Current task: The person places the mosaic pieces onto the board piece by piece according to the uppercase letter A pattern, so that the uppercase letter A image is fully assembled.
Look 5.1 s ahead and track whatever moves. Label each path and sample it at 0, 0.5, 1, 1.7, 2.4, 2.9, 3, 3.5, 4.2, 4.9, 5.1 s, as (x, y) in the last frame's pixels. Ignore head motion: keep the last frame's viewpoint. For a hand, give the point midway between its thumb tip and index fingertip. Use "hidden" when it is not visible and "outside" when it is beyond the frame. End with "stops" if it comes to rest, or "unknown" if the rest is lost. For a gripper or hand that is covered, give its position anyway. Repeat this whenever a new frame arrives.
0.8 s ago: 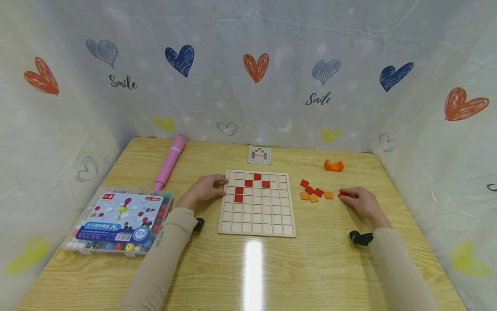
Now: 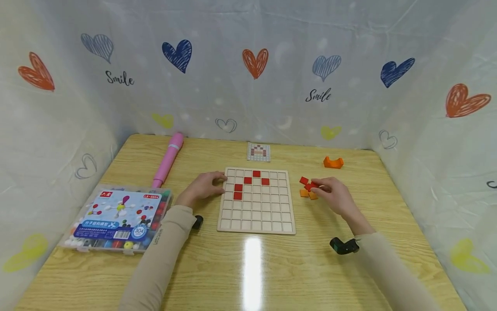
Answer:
red square mosaic tile: (314, 184) (284, 196) (254, 204) (238, 205) stops
right hand: (311, 185) (282, 196) (252, 205) (237, 206) (235, 205) (250, 205) (258, 206) (312, 197) (324, 189) (319, 191) (323, 194)

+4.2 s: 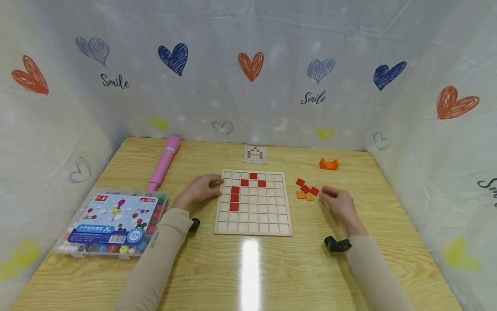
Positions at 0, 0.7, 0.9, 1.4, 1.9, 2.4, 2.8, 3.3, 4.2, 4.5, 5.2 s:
red square mosaic tile: (314, 191) (315, 192) (318, 195) (321, 197) (321, 197) (312, 188) (284, 190) (272, 191) stops
right hand: (320, 190) (315, 192) (319, 195) (319, 197) (318, 197) (309, 189) (282, 191) (270, 191) (272, 189) (290, 186) (319, 195)

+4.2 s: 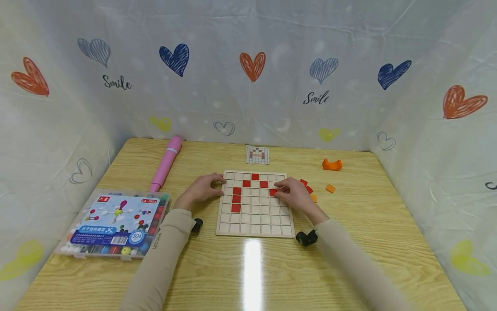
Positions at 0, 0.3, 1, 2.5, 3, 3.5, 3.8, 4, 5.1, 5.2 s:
red square mosaic tile: (309, 189) (309, 189) (309, 189) (308, 188) (309, 188) (317, 195) (318, 196) (316, 194) (275, 200) (274, 200)
right hand: (274, 190) (293, 187) (322, 197) (311, 189) (308, 189) (316, 195) (317, 197) (314, 195) (274, 201) (273, 201)

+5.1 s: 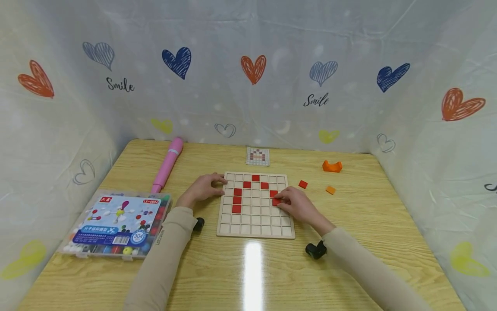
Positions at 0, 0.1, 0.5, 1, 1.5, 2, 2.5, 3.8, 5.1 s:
red square mosaic tile: (303, 184) (303, 184) (303, 184) (303, 184) (303, 184) (302, 184) (303, 183) (306, 187) (283, 211)
right hand: (274, 202) (273, 202) (272, 202) (279, 198) (307, 187) (307, 186) (302, 184) (305, 187) (283, 210)

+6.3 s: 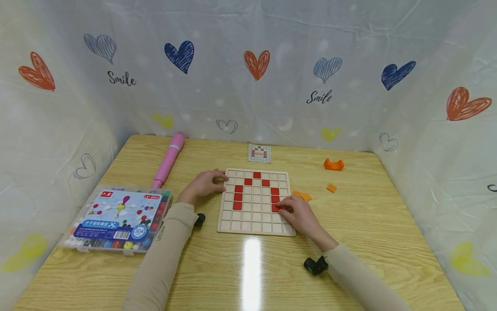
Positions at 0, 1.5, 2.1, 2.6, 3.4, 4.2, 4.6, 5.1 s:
orange square mosaic tile: (332, 187) (332, 187) (330, 189) (329, 191) (294, 193) (248, 197) stops
right hand: (276, 209) (335, 190) (329, 189) (328, 192) (292, 193) (246, 197) stops

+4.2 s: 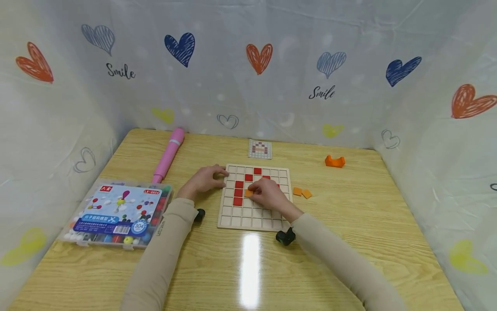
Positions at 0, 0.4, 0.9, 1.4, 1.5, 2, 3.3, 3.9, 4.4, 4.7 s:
orange square mosaic tile: (307, 194) (307, 194) (307, 194) (307, 194) (307, 194) hidden (307, 192) (308, 193) (303, 187) (280, 188)
right hand: (247, 193) (246, 193) (246, 194) (255, 191) (261, 192) (305, 190) (308, 193) (306, 193) (301, 187) (279, 189)

